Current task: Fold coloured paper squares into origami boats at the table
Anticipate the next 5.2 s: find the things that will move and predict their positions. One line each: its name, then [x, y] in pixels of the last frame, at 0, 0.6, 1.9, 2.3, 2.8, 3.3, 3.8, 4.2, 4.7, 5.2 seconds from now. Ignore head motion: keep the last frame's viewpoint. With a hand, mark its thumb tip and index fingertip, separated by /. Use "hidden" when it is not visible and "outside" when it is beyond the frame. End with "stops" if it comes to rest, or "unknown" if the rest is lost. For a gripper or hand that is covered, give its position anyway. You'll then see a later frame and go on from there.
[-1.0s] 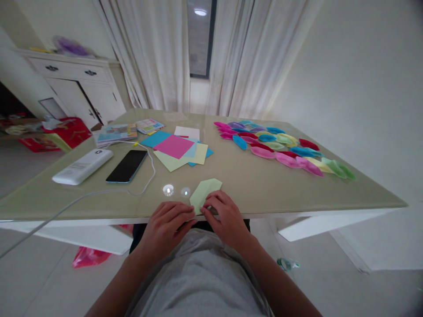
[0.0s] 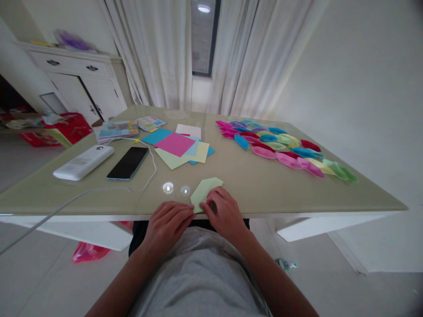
light green folded origami paper: [206, 192] [205, 191] [203, 189] [204, 207] [201, 208] [197, 212] [195, 217] [197, 211] stops
left hand: [192, 215]/[195, 214] [190, 216]/[198, 214] [192, 216]/[200, 212] [193, 247]/[205, 235] [199, 227]/[200, 233] [201, 234]/[202, 239] [199, 237]/[197, 246] [195, 234]/[197, 238] [199, 232]/[197, 244] [204, 235]/[205, 238]
right hand: [202, 204]/[207, 207] [202, 201]/[208, 207] [203, 199]/[205, 203] [207, 222]/[205, 236] [207, 225]/[208, 251] [213, 228]/[212, 258] [210, 243]/[212, 240] [212, 235]/[218, 232] [212, 232]/[216, 241] [210, 225]/[215, 238]

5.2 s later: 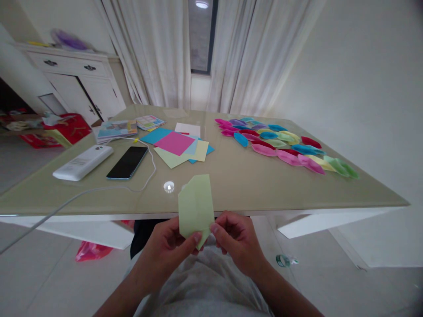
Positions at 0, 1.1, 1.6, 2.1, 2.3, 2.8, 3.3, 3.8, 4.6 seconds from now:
light green folded origami paper: [196, 209] [190, 204] [205, 224] [206, 254] [206, 246] [206, 245] [200, 247] [201, 247] [198, 249]
left hand: [203, 233]/[204, 236] [200, 225]/[196, 231] [205, 253]/[207, 245] [201, 218]/[207, 220] [197, 218]/[201, 214] [196, 218]/[202, 214] [194, 215]/[198, 216] [195, 213]/[200, 212] [198, 215]/[200, 216]
right hand: [209, 224]/[215, 236] [198, 240]/[201, 252] [214, 220]/[216, 227] [208, 221]/[210, 224] [208, 217]/[212, 221] [209, 216]/[210, 218] [208, 226]/[197, 221] [206, 228]/[195, 222] [205, 223]/[206, 223]

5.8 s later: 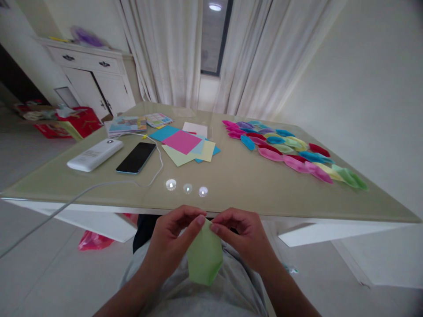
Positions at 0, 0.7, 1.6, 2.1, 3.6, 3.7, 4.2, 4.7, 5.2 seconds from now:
light green folded origami paper: [205, 253] [205, 247] [206, 251] [205, 251] [207, 251] [208, 251] [209, 255] [204, 249] [211, 218]
left hand: [204, 217]/[205, 218] [207, 225]/[210, 224] [203, 214]/[204, 217] [209, 225]/[210, 231] [209, 225]/[210, 215] [206, 222]/[207, 208] [203, 223]/[207, 210] [210, 224]/[206, 234] [209, 239]/[205, 213]
right hand: [210, 226]/[211, 227] [212, 222]/[211, 224] [213, 226]/[215, 235] [214, 226]/[216, 235] [214, 226]/[220, 238] [215, 225]/[221, 237] [216, 227]/[220, 239] [213, 224]/[217, 237] [227, 205]/[223, 212]

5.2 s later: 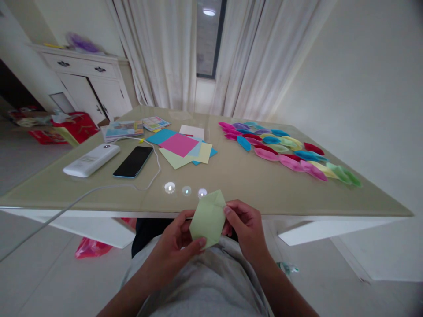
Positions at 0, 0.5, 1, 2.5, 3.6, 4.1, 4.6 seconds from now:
light green folded origami paper: [208, 219] [210, 218] [212, 215] [209, 208] [207, 217] [206, 216] [209, 217]
left hand: [207, 240]/[203, 215] [194, 222]/[194, 211] [202, 233]/[192, 218] [193, 232]/[198, 220] [181, 225]/[184, 224] [196, 222]/[190, 198] [195, 220]/[192, 206]
right hand: [224, 206]/[221, 213] [222, 209]/[230, 190] [226, 205]/[232, 194] [231, 208]/[228, 191] [225, 225]/[225, 223] [210, 241]/[210, 238] [215, 230]/[215, 233]

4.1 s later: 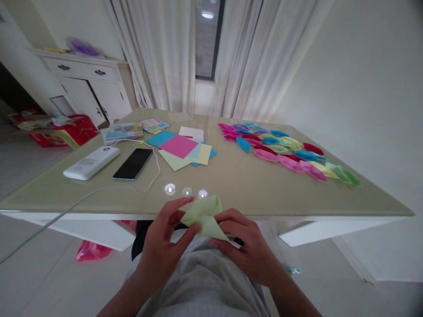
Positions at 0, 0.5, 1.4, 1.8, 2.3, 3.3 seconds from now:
light green folded origami paper: [205, 217] [208, 219] [212, 218] [212, 218] [210, 224] [208, 235]
left hand: [196, 223]/[189, 199] [194, 222]/[191, 207] [197, 222]/[201, 214] [204, 232]/[206, 217] [202, 234]/[214, 219] [201, 228]/[208, 222]
right hand: [209, 242]/[210, 240] [215, 231]/[214, 234] [213, 233]/[210, 234] [213, 233]/[208, 233] [214, 232]/[215, 236] [214, 225]/[217, 221]

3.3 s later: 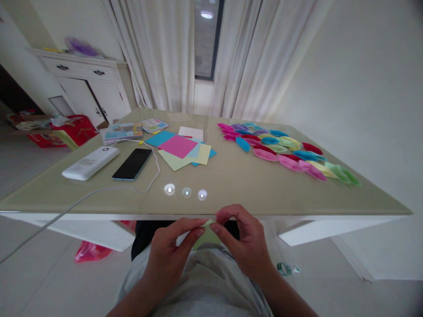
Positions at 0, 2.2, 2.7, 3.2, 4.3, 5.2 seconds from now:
light green folded origami paper: [208, 234] [212, 244] [212, 245] [213, 238] [205, 219] [207, 219]
right hand: [214, 224]/[217, 220] [222, 226]/[217, 227] [222, 226]/[218, 227] [221, 225]/[218, 223] [217, 214]/[218, 219] [219, 220]/[221, 205]

